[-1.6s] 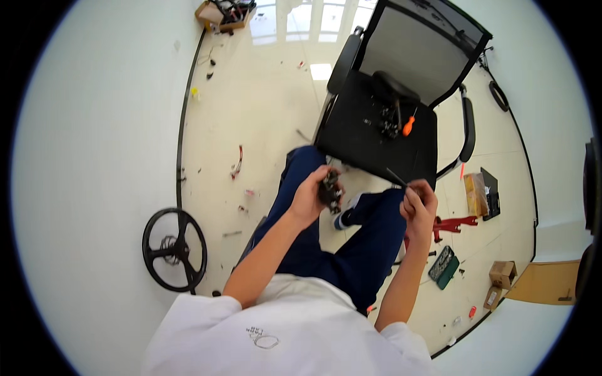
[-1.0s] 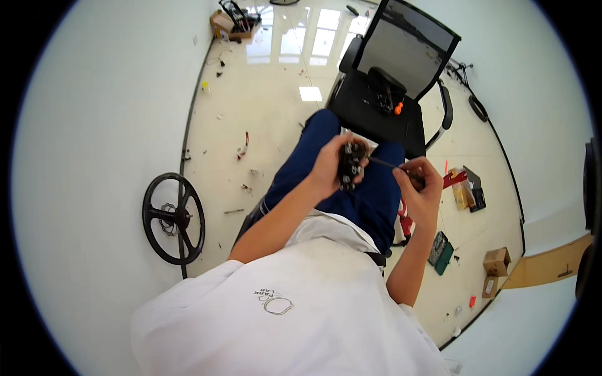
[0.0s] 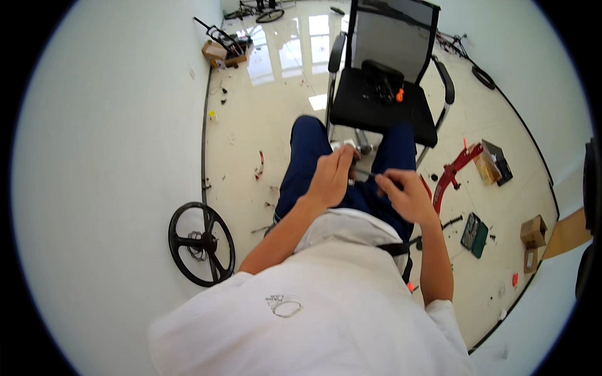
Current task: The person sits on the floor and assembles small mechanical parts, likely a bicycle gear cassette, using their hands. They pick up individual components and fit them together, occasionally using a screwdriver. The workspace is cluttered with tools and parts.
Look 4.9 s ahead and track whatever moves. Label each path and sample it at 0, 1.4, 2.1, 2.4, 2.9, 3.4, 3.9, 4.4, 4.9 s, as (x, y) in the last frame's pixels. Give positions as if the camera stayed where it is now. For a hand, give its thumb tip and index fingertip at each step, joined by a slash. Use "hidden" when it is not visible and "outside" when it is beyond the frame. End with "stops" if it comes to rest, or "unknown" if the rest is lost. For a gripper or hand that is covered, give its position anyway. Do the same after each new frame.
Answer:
black bicycle brake caliper: hidden (357, 202) (345, 173) (339, 159) (337, 159) (330, 148) (349, 161) (336, 147) (350, 137)
black L-shaped hex key: (367, 174) (372, 187) (293, 295) (367, 175) (355, 180) (351, 172) (351, 166) (350, 160) (372, 154)
left hand: (348, 147)/(359, 160) (373, 176)/(374, 202) (370, 174)/(373, 192) (337, 128)/(349, 135) (323, 133)/(337, 133) (328, 127)/(340, 133) (349, 141)/(358, 153) (320, 126)/(333, 130) (367, 129)/(362, 133)
right hand: (379, 179)/(385, 190) (370, 196)/(375, 182) (311, 265)/(314, 251) (370, 174)/(367, 182) (356, 182)/(356, 184) (347, 178)/(350, 178) (343, 185)/(350, 181) (350, 168)/(354, 173) (375, 157)/(375, 171)

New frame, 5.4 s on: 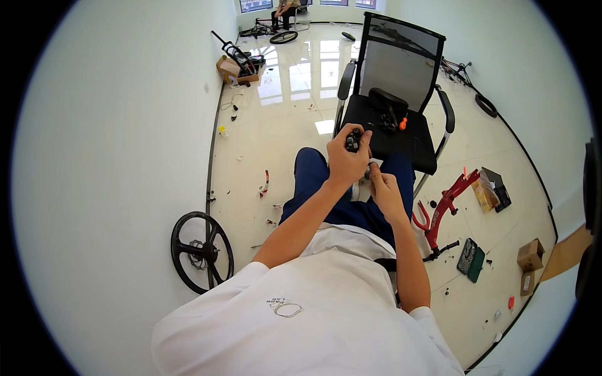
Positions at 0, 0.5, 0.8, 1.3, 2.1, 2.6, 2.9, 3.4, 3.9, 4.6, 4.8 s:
black bicycle brake caliper: (354, 142) (350, 155) (348, 163) (352, 177) (356, 198) (349, 199) (343, 206) (352, 186) (359, 174) (354, 180) (347, 193)
black L-shaped hex key: hidden hidden hidden hidden (367, 190) (367, 167) (362, 170) (363, 168) (379, 159) (368, 161) (363, 171)
left hand: (368, 134)/(364, 136) (362, 142)/(359, 146) (358, 152)/(355, 150) (357, 192)/(373, 186) (372, 194)/(368, 197) (357, 182)/(360, 191) (356, 187)/(357, 197) (363, 200)/(350, 190) (373, 182)/(355, 175) (365, 189)/(361, 188) (364, 183)/(358, 192)
right hand: (371, 166)/(373, 192) (369, 176)/(370, 195) (363, 177)/(369, 202) (351, 196)/(363, 207) (366, 153)/(369, 156) (351, 172)/(343, 177) (352, 175)/(350, 178) (345, 174)/(345, 181) (359, 156)/(356, 166) (368, 172)/(375, 156) (378, 187)/(370, 158)

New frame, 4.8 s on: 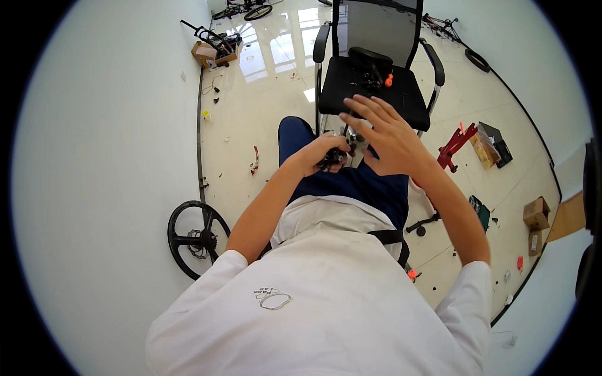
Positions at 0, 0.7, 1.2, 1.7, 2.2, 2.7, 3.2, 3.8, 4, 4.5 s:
black bicycle brake caliper: (332, 158) (336, 167) (334, 170) (341, 162) (346, 162) (337, 146) (337, 162) (339, 165) (339, 162) (330, 166)
black L-shaped hex key: (346, 132) (347, 147) (354, 151) hidden hidden hidden hidden (390, 134) (382, 140) (352, 145)
left hand: (349, 145)/(345, 156) (347, 142)/(356, 165) (341, 148)/(348, 161) (346, 139)/(355, 154) (362, 138)/(353, 159) (348, 124)/(348, 140) (344, 133)/(349, 156) (334, 131)/(354, 160) (328, 127)/(354, 152) (339, 135)/(351, 169)
right hand: (364, 148)/(351, 115) (362, 172)/(352, 132) (358, 171)/(357, 148) (357, 166)/(363, 153) (358, 158)/(367, 145) (349, 146)/(360, 136) (343, 165)/(360, 160) (389, 136)/(388, 156) (386, 146)/(379, 167) (354, 154)/(367, 155)

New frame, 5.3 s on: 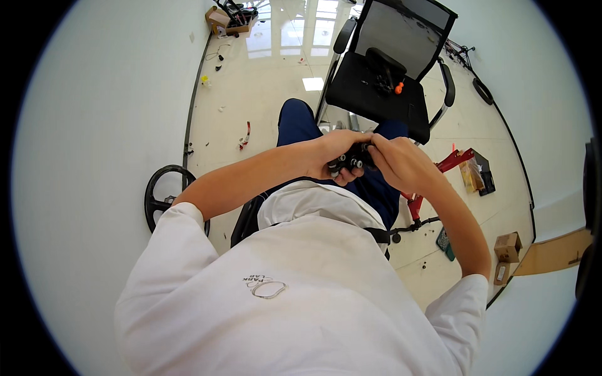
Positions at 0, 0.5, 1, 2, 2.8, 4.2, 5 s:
black bicycle brake caliper: (350, 160) (351, 172) (349, 165) (350, 149) (347, 137) (365, 137) (361, 109)
black L-shaped hex key: hidden hidden hidden (368, 150) (357, 150) (378, 136) hidden
left hand: (371, 134)/(364, 162) (366, 138)/(361, 169) (366, 143)/(361, 163) (357, 119)/(364, 149) (360, 148)/(357, 146) (364, 124)/(368, 132) (362, 97)/(363, 104)
right hand: (370, 153)/(377, 154) (365, 160)/(374, 151) (367, 158)/(375, 142) (372, 156)/(369, 171) (363, 156)/(362, 163) (378, 127)/(378, 137) (369, 97)/(368, 104)

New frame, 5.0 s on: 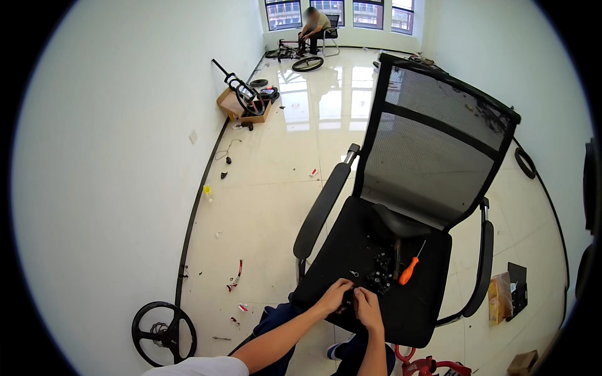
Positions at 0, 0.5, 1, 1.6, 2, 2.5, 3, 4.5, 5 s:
black bicycle brake caliper: (346, 299) (347, 308) (365, 277) (363, 277) (357, 273) (355, 277) (354, 284) (353, 274) (352, 275)
black L-shaped hex key: hidden hidden hidden (371, 291) (361, 286) (357, 285) (357, 293) (352, 289) (361, 286)
left hand: (350, 283)/(353, 287) (352, 288)/(360, 299) (380, 277)/(375, 279) (376, 260)/(371, 271) (370, 256)/(365, 268) (368, 258)/(362, 268) (371, 266)/(365, 274) (370, 263)/(364, 271) (368, 257)/(361, 266)
right hand: (356, 289)/(353, 300) (361, 290)/(365, 298) (378, 283)/(366, 285) (378, 289)/(377, 305) (365, 285)/(364, 300) (360, 285)/(357, 300) (359, 288)/(361, 307) (351, 289)/(347, 303) (363, 285)/(359, 294)

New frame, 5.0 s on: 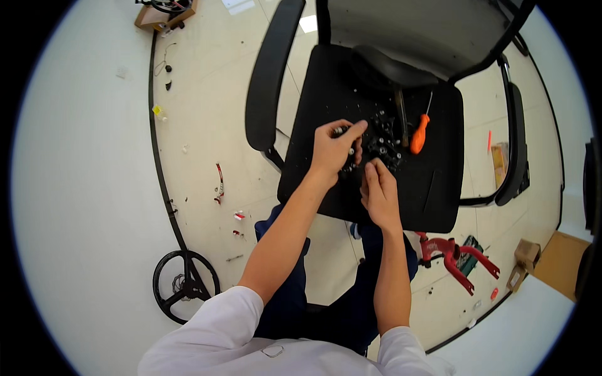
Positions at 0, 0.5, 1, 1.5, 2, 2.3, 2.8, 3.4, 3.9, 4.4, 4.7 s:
black bicycle brake caliper: (349, 153) (354, 151) (356, 145) (350, 145) (353, 144) (349, 145) (364, 143) (354, 156) (372, 144) (357, 175) (357, 170)
left hand: (365, 124)/(358, 139) (369, 124)/(363, 138) (367, 127)/(363, 141) (362, 128)/(360, 144) (365, 127)/(364, 142) (362, 131)/(357, 143) (379, 130)/(376, 141) (354, 120)/(353, 135) (379, 120)/(382, 127) (351, 188)/(355, 167) (355, 177)/(354, 165)
right hand: (367, 165)/(365, 178) (367, 165)/(367, 171) (372, 164)/(369, 170) (359, 169)/(360, 169) (370, 162)/(366, 167) (355, 170)/(356, 169) (375, 162)/(369, 172) (368, 161)/(362, 161) (389, 154)/(373, 153) (352, 181)/(360, 181) (361, 173)/(361, 170)

